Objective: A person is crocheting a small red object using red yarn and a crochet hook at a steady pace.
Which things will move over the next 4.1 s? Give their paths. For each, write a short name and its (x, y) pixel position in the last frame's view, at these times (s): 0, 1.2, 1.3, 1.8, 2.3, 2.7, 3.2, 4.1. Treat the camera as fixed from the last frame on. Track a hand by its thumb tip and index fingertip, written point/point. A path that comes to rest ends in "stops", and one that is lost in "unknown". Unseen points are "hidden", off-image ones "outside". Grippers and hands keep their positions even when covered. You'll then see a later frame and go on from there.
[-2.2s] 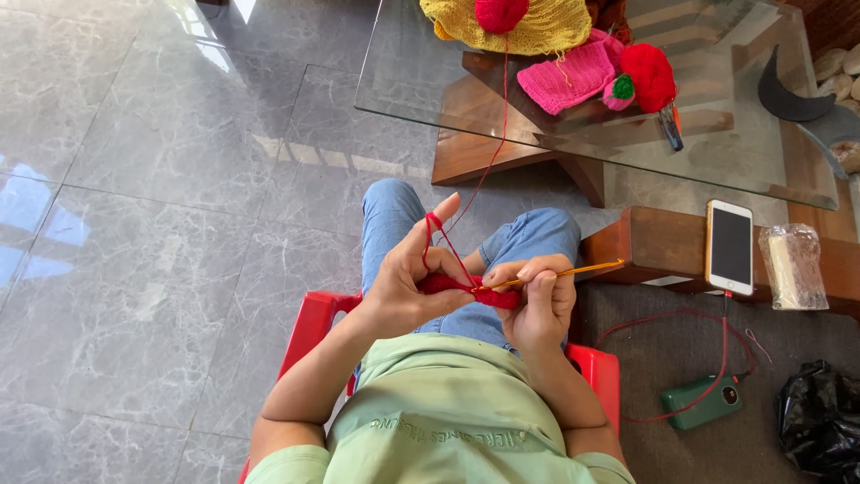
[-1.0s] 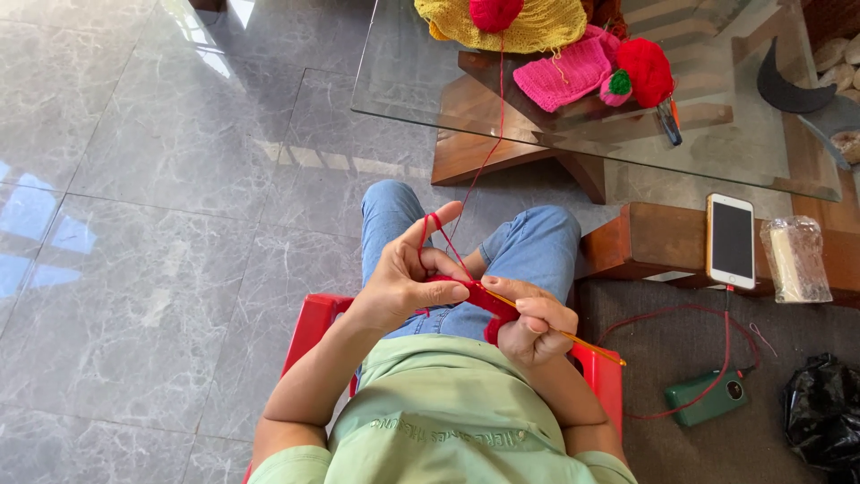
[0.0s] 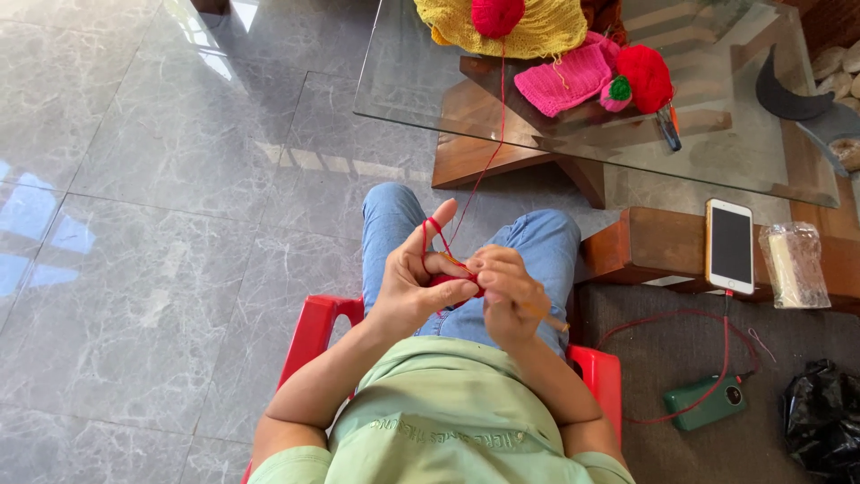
orange crochet hook: (508, 293) (508, 304) (493, 299) (529, 254) (547, 170) (553, 150) (561, 116) (559, 149)
small red crochet piece: (457, 284) (451, 282) (450, 282) (466, 259) (464, 202) (477, 145) (483, 154) (483, 134)
left hand: (473, 293)/(448, 210) (477, 283)/(458, 216) (478, 282)/(459, 218) (466, 255)/(457, 194) (462, 191)/(500, 153) (491, 161)/(483, 109) (484, 144)/(502, 108) (492, 132)/(489, 89)
right hand: (492, 290)/(478, 278) (483, 288)/(479, 277) (473, 288)/(473, 277) (519, 257)/(499, 247) (546, 171)/(520, 174) (536, 144)/(522, 146) (558, 115)/(534, 121) (557, 148)/(539, 143)

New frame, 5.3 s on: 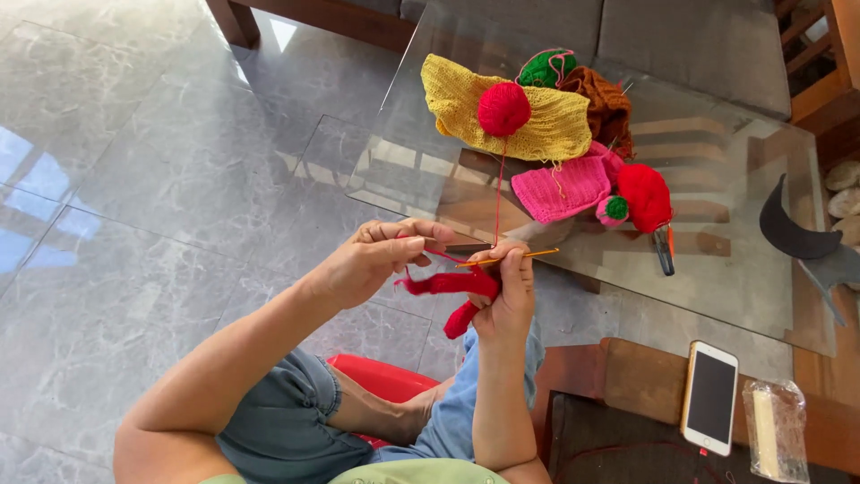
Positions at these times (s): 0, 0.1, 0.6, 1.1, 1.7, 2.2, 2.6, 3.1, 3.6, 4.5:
orange crochet hook: (508, 258) (506, 256) (489, 289) (474, 284) (501, 318) (455, 283) (451, 283) (446, 283) (441, 284) hidden
small red crochet piece: (464, 288) (469, 286) (430, 297) (405, 312) (377, 296) (387, 299) (380, 296) stops
left hand: (422, 242)/(402, 267) (424, 241)/(446, 225) (434, 300)/(424, 248) (416, 313)/(398, 257) (406, 292)/(390, 259) (407, 293)/(403, 302) (396, 295)/(392, 302) (395, 295)/(401, 295) (386, 288)/(391, 279) (391, 294)/(393, 278)
right hand: (521, 251)/(500, 256) (518, 251)/(499, 254) (484, 278)/(463, 279) (485, 282)/(463, 280) (479, 291)/(462, 279) (422, 278)/(419, 274) (412, 288)/(407, 278) (419, 284)/(413, 280) (424, 287)/(415, 288) (415, 285)/(407, 285)

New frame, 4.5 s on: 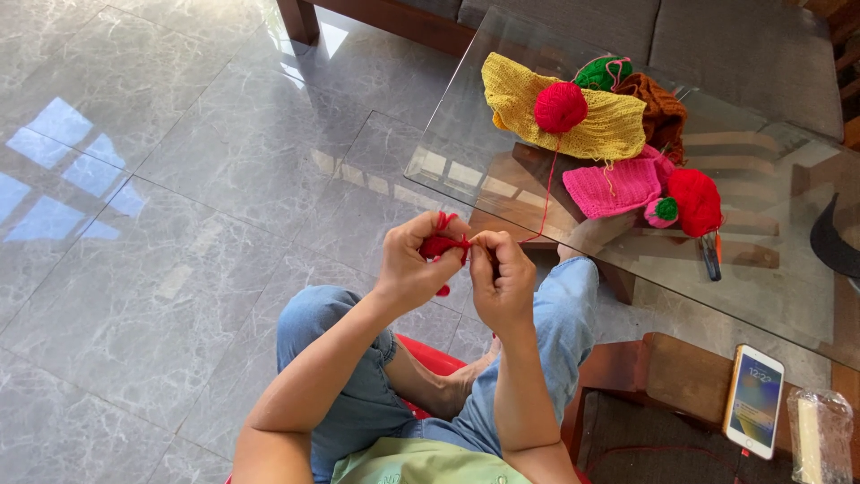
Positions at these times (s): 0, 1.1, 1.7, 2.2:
orange crochet hook: hidden (509, 238) (591, 275) (550, 274)
small red crochet piece: (443, 250) (456, 248) (459, 265) (454, 272)
left hand: (456, 250)/(461, 233) (470, 247)/(421, 162) (465, 251)/(457, 189) (463, 250)/(473, 208)
right hand: (478, 244)/(471, 244) (469, 247)/(475, 238) (616, 283)/(563, 258) (560, 273)/(519, 265)

